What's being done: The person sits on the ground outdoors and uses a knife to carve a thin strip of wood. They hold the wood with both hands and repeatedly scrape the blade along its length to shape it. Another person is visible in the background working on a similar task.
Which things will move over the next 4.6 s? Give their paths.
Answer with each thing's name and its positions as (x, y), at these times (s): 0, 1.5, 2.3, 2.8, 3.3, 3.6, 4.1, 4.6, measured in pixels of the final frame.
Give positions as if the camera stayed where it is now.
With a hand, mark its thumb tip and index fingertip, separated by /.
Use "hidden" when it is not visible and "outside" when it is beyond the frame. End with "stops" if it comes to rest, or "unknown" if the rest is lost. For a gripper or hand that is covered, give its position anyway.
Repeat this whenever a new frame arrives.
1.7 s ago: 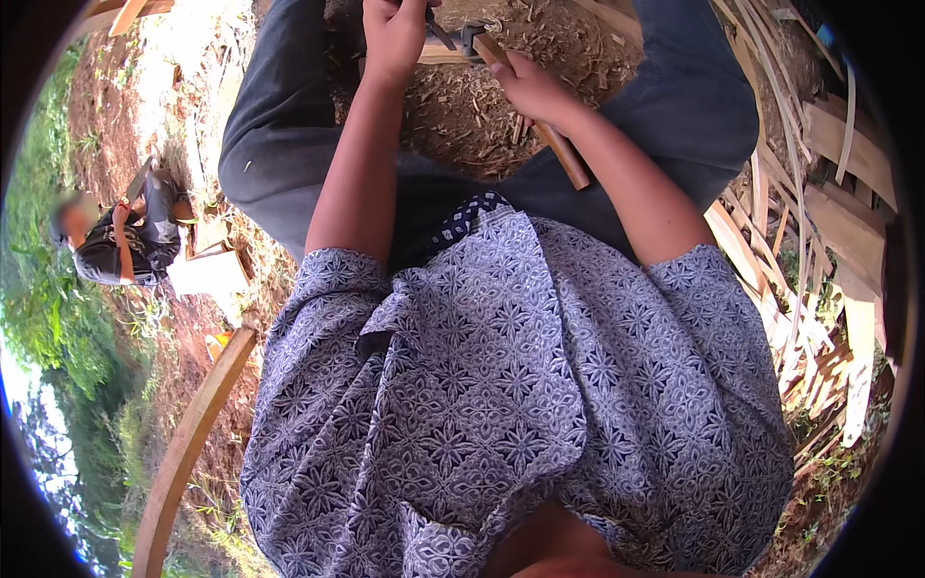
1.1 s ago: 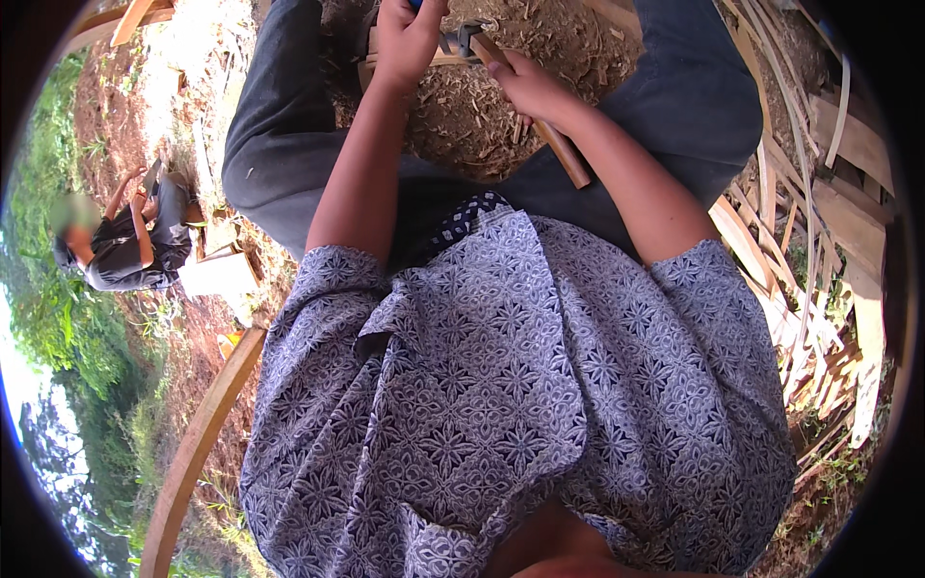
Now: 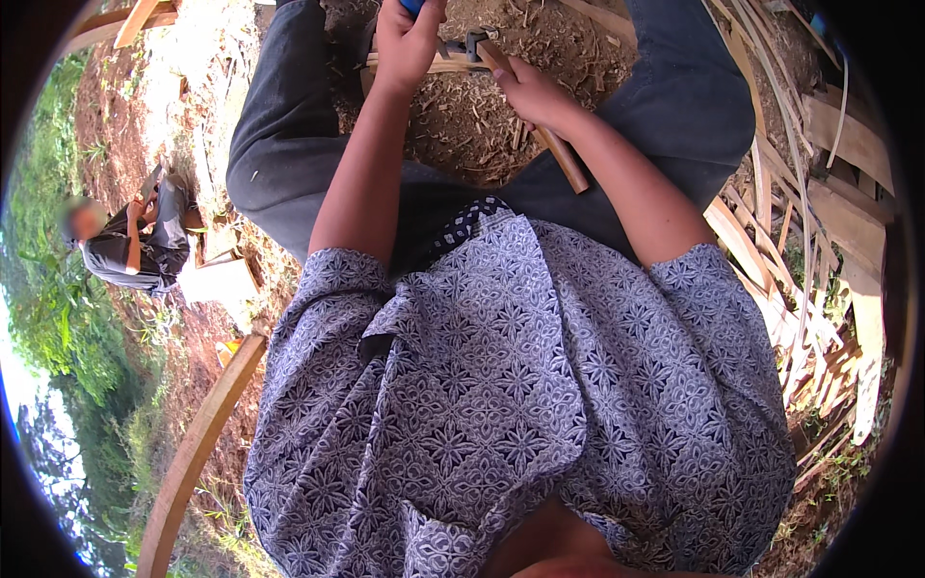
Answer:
wooden-handled claw hammer: (528, 108) (563, 68) (501, 88) (493, 90) (495, 92) (496, 92) (499, 92) (523, 42)
blue-handled chisel: (426, 27) (393, 23) (357, 36) (354, 18) (368, 29) (371, 30) (372, 29) (385, 19)
left hand: outside/(432, 0) outside (359, 5)/(356, 12) outside (359, 0)/(359, 6) outside/(362, 3) outside/(362, 1) outside
right hand: (494, 72)/(494, 62) (519, 33)/(511, 24) (457, 63)/(458, 50) (451, 69)/(460, 61) (452, 71)/(464, 63) (452, 67)/(457, 51) (455, 70)/(464, 59) (469, 9)/(467, 2)

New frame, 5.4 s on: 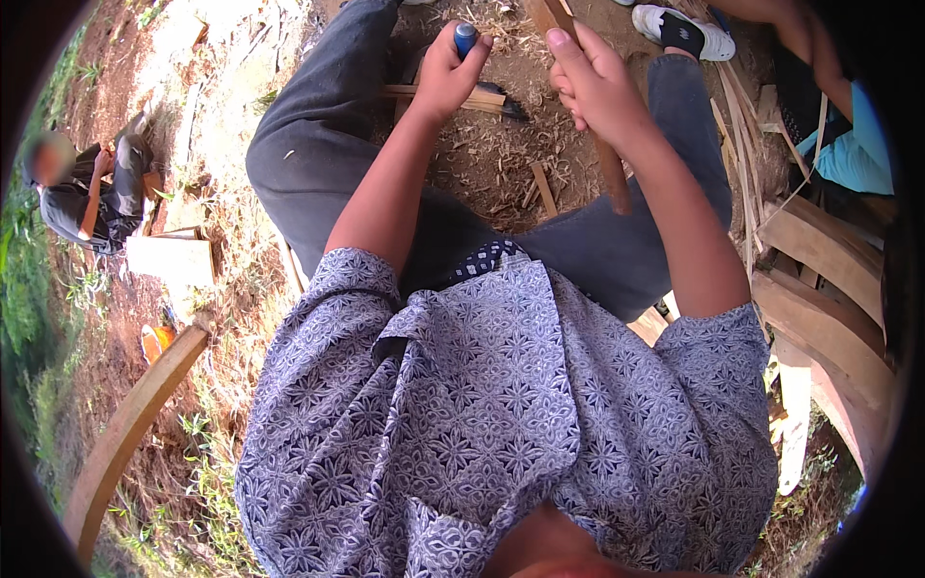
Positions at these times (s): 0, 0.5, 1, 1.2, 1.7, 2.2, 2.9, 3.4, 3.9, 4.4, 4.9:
wooden-handled claw hammer: (585, 87) (539, 154) (548, 154) (552, 155) (555, 154) (558, 157) (564, 157) (596, 136) (634, 117) (578, 146) (555, 157)
blue-handled chisel: (464, 58) (403, 63) (468, 64) (467, 65) (460, 63) (458, 62) (473, 64) (480, 62) (483, 60) (488, 68) (480, 143)
left hand: (491, 41)/(471, 51) (378, 22)/(379, 32) (480, 39)/(473, 44) (474, 35)/(467, 40) (467, 33)/(461, 39) (468, 33)/(462, 37) (487, 40)/(480, 46) (501, 43)/(491, 49) (511, 49)/(492, 49) (516, 58)/(498, 63) (497, 167)/(491, 159)
right hand: (552, 36)/(535, 36) (506, 123)/(505, 121) (510, 123)/(508, 121) (510, 123)/(506, 121) (507, 122)/(504, 122) (520, 125)/(517, 125) (514, 124)/(514, 119) (556, 92)/(543, 100) (593, 36)/(565, 21) (536, 96)/(526, 108) (509, 112)/(509, 121)

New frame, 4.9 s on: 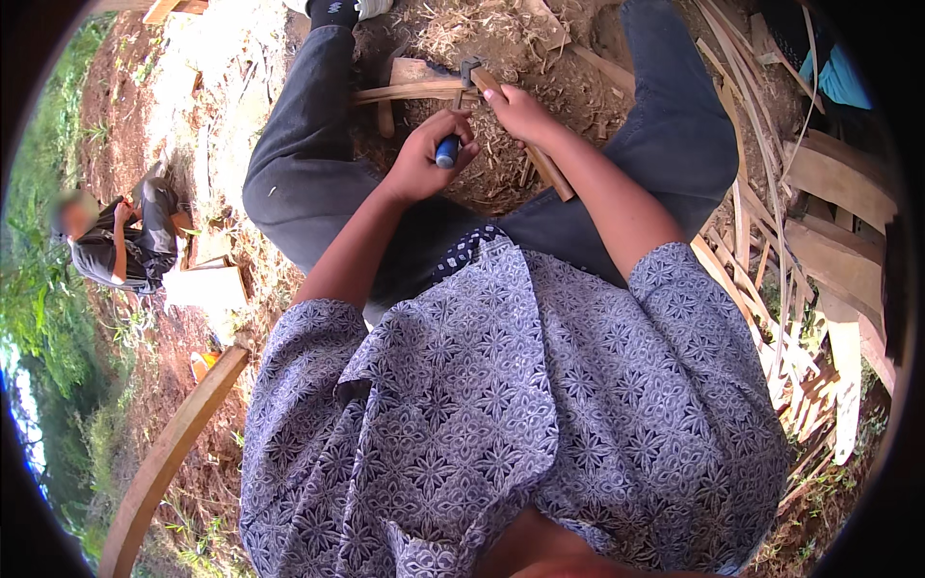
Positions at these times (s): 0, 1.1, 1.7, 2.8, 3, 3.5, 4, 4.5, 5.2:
wooden-handled claw hammer: (517, 127) (525, 125) (547, 103) stops
blue-handled chisel: (452, 130) (479, 136) (503, 131) (527, 114) (545, 129) (607, 119) (531, 119) (557, 121) (623, 130)
thin wood strip: (416, 90) (416, 90) (416, 90) (431, 58) (444, 65) (436, 76) (441, 72) (440, 82) (420, 124)
narrow wood sliver: hidden hidden hidden hidden (473, 65) (529, 68) (508, 69) (491, 70) (522, 81)
left hand: (476, 151)/(467, 144) (485, 193)/(494, 182) (503, 153)/(525, 133) (442, 77)/(460, 85) (447, 83)/(469, 84) (421, 96)/(443, 104) (431, 81)/(459, 81) (455, 97)/(460, 115) (387, 162)/(432, 157)
right hand: (486, 92)/(493, 102) (489, 81)/(486, 100) (493, 73)/(494, 76) (451, 103)/(462, 107) (486, 101)/(488, 106) (555, 91)/(568, 99) (480, 99)/(493, 99) (507, 106)/(512, 100) (596, 124)/(582, 135)

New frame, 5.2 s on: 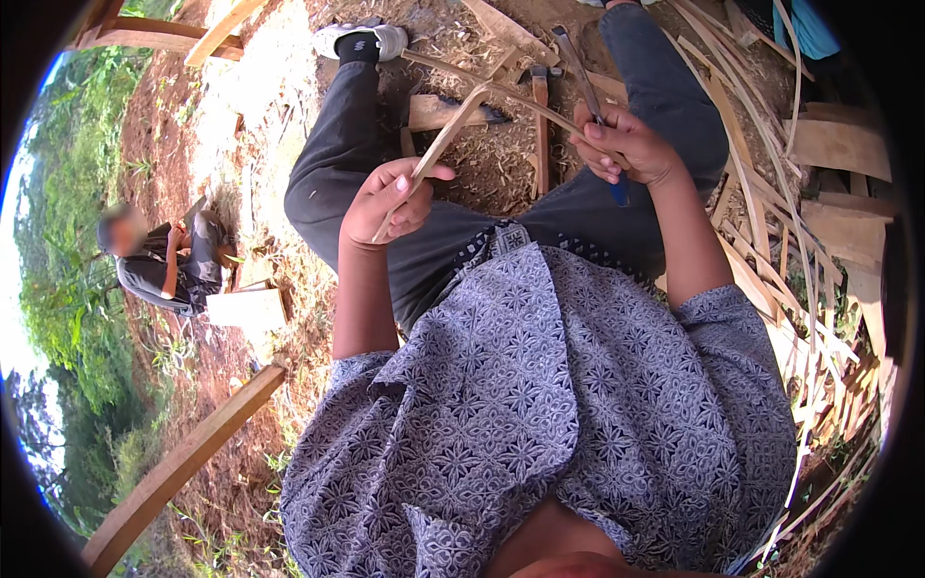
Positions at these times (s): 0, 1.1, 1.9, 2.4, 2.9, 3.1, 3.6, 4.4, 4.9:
blue-handled chisel: (596, 116) (557, 118) (578, 112) stops
thin wood strip: (438, 147) (462, 121) (478, 110) (466, 109) (475, 105) (471, 106) (475, 108) (467, 111) (478, 110)
carving knife: hidden hidden hidden (508, 167) (473, 121) (459, 119) (429, 120) (422, 123) (443, 138)
left hand: (407, 174)/(447, 171) (405, 114)/(413, 113) (448, 131)/(449, 128) (421, 114)/(418, 114) (424, 100)/(409, 104) (420, 103)/(407, 108) (415, 106)/(404, 113) (389, 107)/(383, 119) (405, 115)/(402, 121)
right hand: (587, 125)/(579, 139) (563, 116)/(565, 107) (427, 172)/(428, 160) (525, 184)/(514, 161) (478, 140)/(476, 116) (470, 146)/(465, 116) (453, 149)/(447, 118) (438, 139)/(433, 113) (455, 142)/(459, 138)

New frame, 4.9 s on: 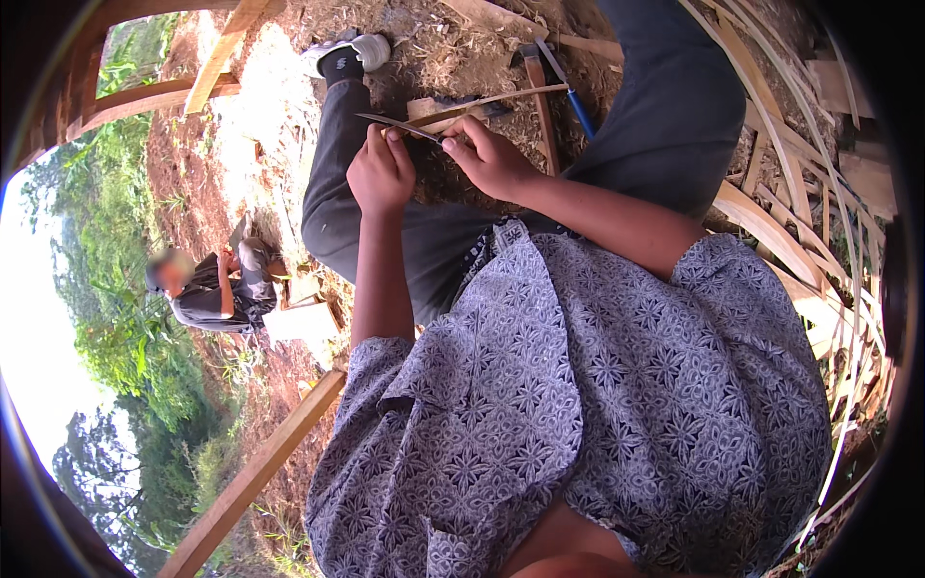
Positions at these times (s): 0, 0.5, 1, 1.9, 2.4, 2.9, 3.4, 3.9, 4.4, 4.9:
carving knife: (438, 140) (443, 141) (456, 128) (468, 125) (435, 130) (462, 125) (452, 127) (460, 127) (451, 129) (451, 131)
left hand: (392, 129)/(392, 134) (401, 139)/(395, 146) (401, 140)/(395, 147) (398, 131)/(395, 139) (401, 123)/(398, 131) (399, 133)/(396, 139) (397, 137)/(397, 144) (409, 128)/(404, 133) (408, 144)/(403, 140) (407, 142)/(400, 138)
right hand: (450, 143)/(456, 136) (453, 144)/(459, 140) (455, 138)/(462, 135) (468, 133)/(477, 130) (459, 133)/(466, 129) (461, 133)/(467, 129) (457, 142)/(463, 135) (470, 134)/(479, 130) (458, 140)/(462, 132) (465, 138)/(475, 135)

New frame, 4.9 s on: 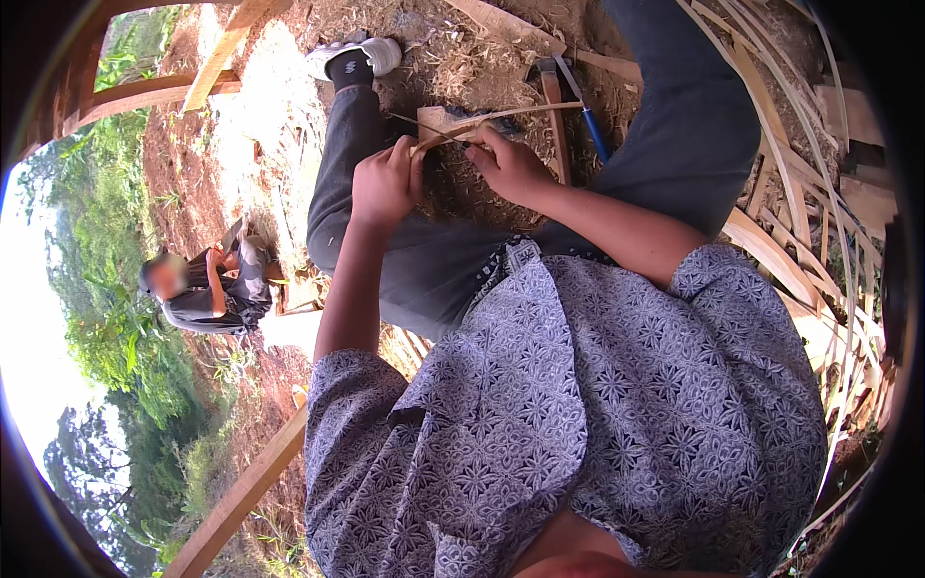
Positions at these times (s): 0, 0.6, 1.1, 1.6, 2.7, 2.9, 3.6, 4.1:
carving knife: (462, 140) (469, 142) (453, 144) (486, 139) (438, 147) (500, 136) (449, 147) (503, 137)
left hand: (420, 150)/(412, 146) (413, 153)/(407, 153) (410, 145)/(405, 146) (414, 144)/(411, 149) (411, 144)/(409, 146) (420, 141)/(416, 146) (412, 151)/(407, 155) (416, 128)/(406, 136)
right hand: (477, 148)/(486, 146) (478, 151)/(485, 144) (473, 154)/(474, 146) (481, 146)/(484, 140) (461, 154)/(461, 142) (495, 143)/(501, 137) (467, 152)/(471, 143) (501, 144)/(504, 141)

